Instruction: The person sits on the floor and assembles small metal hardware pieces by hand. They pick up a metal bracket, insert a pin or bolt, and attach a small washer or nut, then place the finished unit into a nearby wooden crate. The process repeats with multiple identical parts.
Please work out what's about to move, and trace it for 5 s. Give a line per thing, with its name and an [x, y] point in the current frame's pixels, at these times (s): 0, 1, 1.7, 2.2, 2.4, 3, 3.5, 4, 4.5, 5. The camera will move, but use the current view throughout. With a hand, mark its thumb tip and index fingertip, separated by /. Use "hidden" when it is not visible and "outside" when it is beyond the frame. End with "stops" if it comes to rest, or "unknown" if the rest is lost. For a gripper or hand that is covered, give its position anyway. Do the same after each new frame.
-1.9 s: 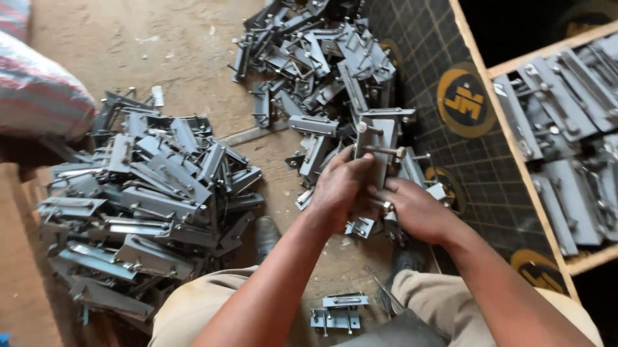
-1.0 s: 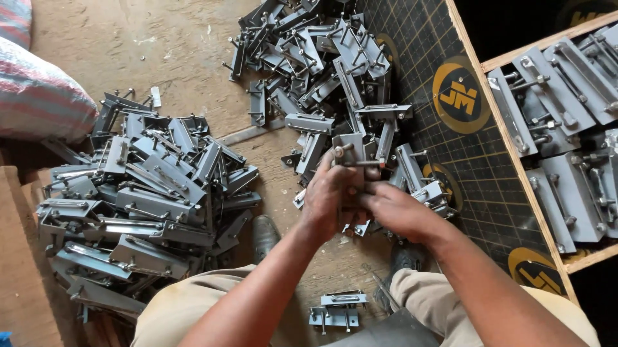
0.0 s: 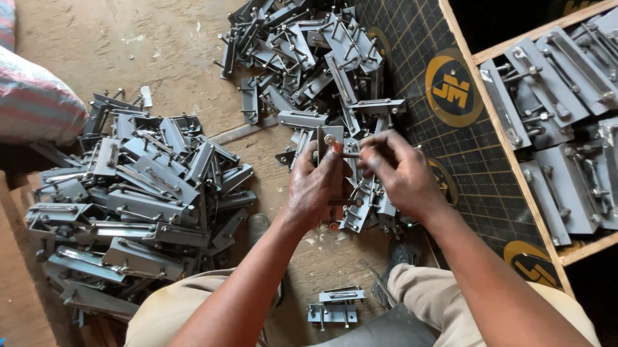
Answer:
gray metal angle bracket with bolts: [331, 177] [347, 184] [349, 188] [327, 166] [324, 166] [333, 177] [335, 182] stops
left hand: [338, 142]/[340, 149] [329, 153]/[339, 166] [325, 154]/[345, 173] [321, 142]/[325, 149] [329, 140]/[327, 143] [339, 149]/[341, 152] [341, 153]/[342, 157] [337, 149]/[339, 153] [340, 153]/[342, 158] [342, 154]/[343, 158]
right hand: [365, 150]/[360, 151] [368, 150]/[356, 171] [372, 159]/[362, 180] [352, 157]/[350, 144] [356, 155]/[352, 133] [364, 148]/[359, 163] [363, 147]/[361, 166] [356, 155]/[358, 157] [359, 152]/[364, 171] [357, 156]/[361, 176]

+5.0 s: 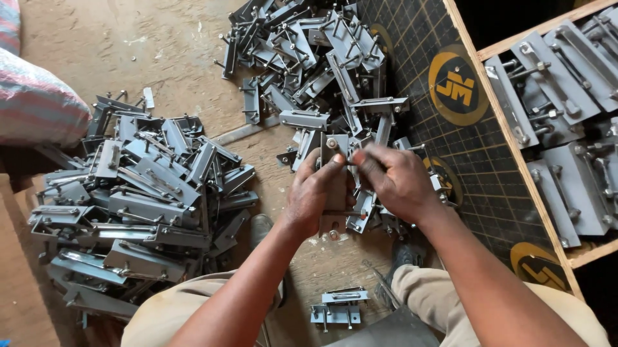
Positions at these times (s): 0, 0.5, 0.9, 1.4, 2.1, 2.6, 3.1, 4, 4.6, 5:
gray metal angle bracket with bolts: [334, 185] [317, 175] [313, 172] [312, 171] [312, 173] [311, 173] [297, 178] [292, 174] [295, 175] [296, 177]
left hand: [342, 156]/[344, 159] [314, 145]/[316, 149] [311, 140]/[311, 148] [309, 139]/[311, 147] [312, 141]/[313, 147] [307, 144]/[305, 149] [310, 142]/[296, 157] [316, 139]/[292, 142] [318, 149]/[294, 147] [318, 151]/[294, 147]
right hand: [358, 157]/[362, 178] [348, 181]/[356, 181] [336, 190]/[349, 198] [336, 192]/[348, 193] [338, 181]/[356, 196] [341, 189]/[349, 179] [327, 199]/[335, 198] [326, 208]/[340, 200] [328, 191]/[351, 211] [329, 192]/[345, 205]

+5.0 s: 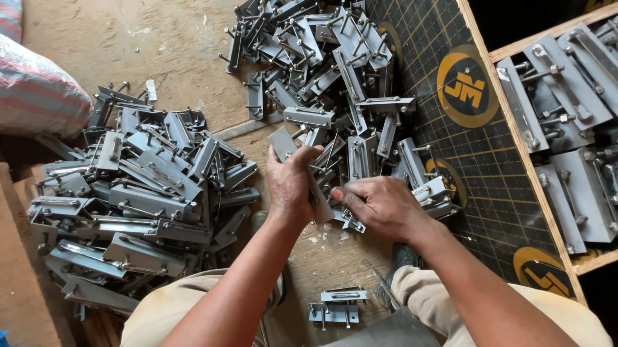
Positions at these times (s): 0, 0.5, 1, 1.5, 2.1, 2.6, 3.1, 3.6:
gray metal angle bracket with bolts: [302, 175] [300, 173] [302, 173] [310, 175] [335, 187] stops
left hand: [325, 149]/[301, 144] [331, 141]/[306, 141] [328, 143]/[304, 144] [342, 160]/[302, 136] [351, 192]/[338, 148] stops
right hand: [335, 191]/[350, 205] [334, 201]/[341, 200] [336, 194]/[357, 206] [352, 169]/[353, 165] [368, 153]/[370, 157] [376, 178]/[372, 174] [378, 170]/[369, 154] [373, 182]/[366, 166]

